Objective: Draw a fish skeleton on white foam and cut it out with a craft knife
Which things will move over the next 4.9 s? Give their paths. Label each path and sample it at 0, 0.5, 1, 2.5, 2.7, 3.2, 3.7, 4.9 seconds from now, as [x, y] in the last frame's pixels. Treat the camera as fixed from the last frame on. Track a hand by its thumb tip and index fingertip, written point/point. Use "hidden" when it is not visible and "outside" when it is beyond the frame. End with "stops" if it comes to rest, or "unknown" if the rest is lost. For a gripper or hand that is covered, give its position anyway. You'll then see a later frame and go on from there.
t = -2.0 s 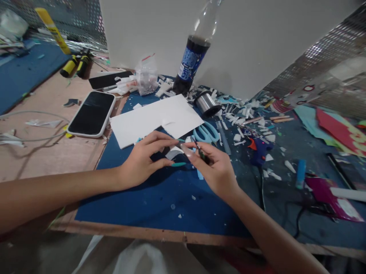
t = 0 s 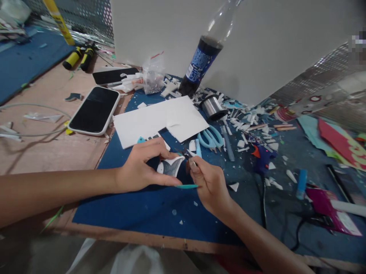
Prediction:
green-handled craft knife: [193, 158] [192, 159] [193, 159] [193, 166] [193, 166] [192, 167] [190, 162] [189, 171]
small white foam piece with gray fish-tail shape: [172, 166] [176, 164] [179, 153] [181, 160] [180, 161] [180, 162] [179, 151] [177, 161]
left hand: [182, 186]/[174, 161] [181, 183]/[183, 157] [177, 165]/[184, 138] [176, 167]/[190, 151] [176, 167]/[189, 153] [176, 167]/[188, 157] [178, 170]/[186, 135] [176, 172]/[187, 144]
right hand: [190, 162]/[192, 177] [192, 163]/[190, 177] [196, 161]/[190, 168] [196, 162]/[190, 168] [198, 162]/[191, 169] [197, 162]/[191, 168] [193, 161]/[187, 161] [193, 164]/[187, 171]

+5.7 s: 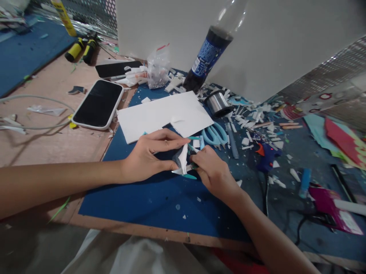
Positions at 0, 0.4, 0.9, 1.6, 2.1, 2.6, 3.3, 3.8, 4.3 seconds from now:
small white foam piece with gray fish-tail shape: [182, 158] [182, 159] [182, 160] [181, 157] [182, 159] [182, 162] [183, 164] [183, 167] [183, 168]
left hand: [183, 167]/[195, 140] [182, 166]/[195, 141] [181, 165]/[194, 142] [180, 166]/[192, 139] [182, 166]/[194, 141] [181, 163]/[198, 143] [180, 165]/[200, 148] [179, 166]/[200, 152] [181, 167]/[200, 156]
right hand: [198, 160]/[191, 167] [197, 161]/[191, 168] [195, 161]/[189, 168] [197, 160]/[191, 164] [196, 159]/[189, 163] [194, 161]/[185, 164] [192, 162]/[183, 165] [192, 162]/[184, 168] [193, 164]/[181, 165]

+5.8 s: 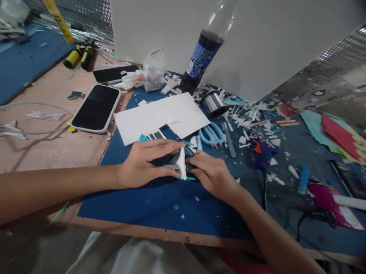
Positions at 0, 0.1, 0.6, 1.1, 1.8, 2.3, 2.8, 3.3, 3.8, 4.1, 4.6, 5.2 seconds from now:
green-handled craft knife: [189, 167] [189, 168] [188, 171] [188, 171] [187, 171] [189, 171] [190, 170] [192, 167] [213, 158] [213, 145] [203, 152] [208, 149]
small white foam piece with gray fish-tail shape: [180, 163] [180, 164] [181, 170] [180, 171] [181, 172] [182, 170] [182, 167] [181, 160] [173, 142] [178, 153] [180, 156] [184, 153]
left hand: [178, 174]/[189, 143] [178, 175]/[190, 145] [179, 177]/[196, 153] [179, 176]/[197, 154] [179, 177]/[197, 156] [180, 182]/[196, 154] [181, 179]/[190, 151] [182, 172]/[184, 147] [178, 158]/[177, 136] [181, 165]/[183, 135] [182, 171]/[189, 140] [179, 162]/[194, 134]
right hand: [191, 165]/[185, 166] [191, 166]/[185, 168] [190, 166]/[185, 172] [189, 168]/[181, 172] [188, 168]/[187, 178] [189, 167]/[183, 175] [190, 167]/[184, 172] [190, 167]/[184, 167] [199, 160]/[197, 170] [205, 149]/[194, 152] [192, 157]/[185, 156] [195, 153]/[194, 160]

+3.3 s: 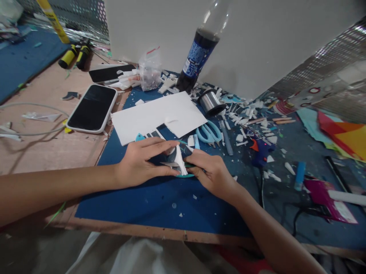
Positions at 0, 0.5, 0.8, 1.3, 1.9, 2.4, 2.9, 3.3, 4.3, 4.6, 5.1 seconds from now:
green-handled craft knife: [189, 165] [210, 156] [209, 143] [200, 151] [205, 147] [211, 148] [193, 151] [191, 153] [189, 157] [189, 158] [185, 161]
small white foam piece with gray fish-tail shape: [178, 159] [170, 141] [175, 152] [177, 154] [180, 152] [172, 145] [174, 145] [175, 146] [174, 147] [175, 148] [175, 152]
left hand: [179, 171]/[181, 146] [174, 157]/[174, 135] [178, 163]/[180, 133] [179, 169]/[185, 138] [176, 160]/[190, 133] [172, 149]/[185, 128] [174, 158]/[184, 129] [175, 157]/[188, 130] [175, 162]/[180, 137] [176, 164]/[180, 139] [178, 166]/[181, 145]
right hand: [187, 165]/[181, 166] [196, 158]/[194, 168] [202, 148]/[191, 150] [189, 155]/[182, 155] [192, 151]/[191, 159] [207, 145]/[200, 146] [195, 154]/[192, 151] [194, 155]/[194, 151] [192, 160]/[193, 153] [192, 160]/[193, 153] [188, 162]/[189, 155]

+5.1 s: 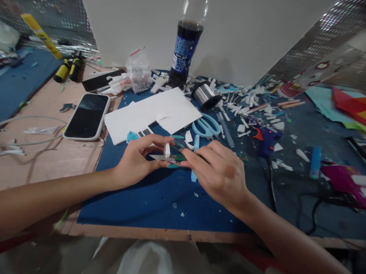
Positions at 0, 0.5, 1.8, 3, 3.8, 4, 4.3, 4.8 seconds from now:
green-handled craft knife: [180, 158] [182, 154] [183, 154] [185, 150] [212, 136] [202, 134] [194, 144] [191, 146]
left hand: [172, 164]/[173, 142] [173, 160]/[172, 141] [173, 164]/[168, 150] [172, 166]/[171, 151] [173, 163]/[174, 146] [172, 160]/[172, 143] [173, 162]/[173, 145] [167, 155]/[177, 146]
right hand: [182, 159]/[183, 152] [185, 155]/[186, 149] [186, 152]/[184, 151] [190, 149]/[184, 145] [208, 132]/[199, 133] [203, 130]/[193, 143] [179, 151]/[178, 149] [179, 152]/[177, 157]

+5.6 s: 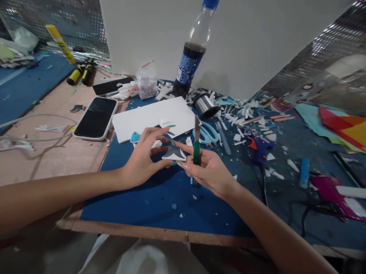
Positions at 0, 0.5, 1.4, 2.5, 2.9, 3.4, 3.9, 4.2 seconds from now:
green-handled craft knife: [197, 152] [194, 154] [199, 157] [189, 159] [189, 159] [187, 160] stops
left hand: [172, 158]/[173, 129] [169, 157]/[176, 141] [171, 158]/[177, 144] [169, 155]/[178, 140] [167, 154]/[178, 140] [167, 156]/[179, 142] [167, 157]/[180, 144] [168, 158]/[180, 146]
right hand: [180, 162]/[173, 145] [179, 163]/[174, 141] [188, 158]/[187, 162] [192, 157]/[192, 163] [191, 156]/[193, 164] [188, 158]/[191, 165] [186, 159]/[188, 165] [185, 158]/[187, 165]

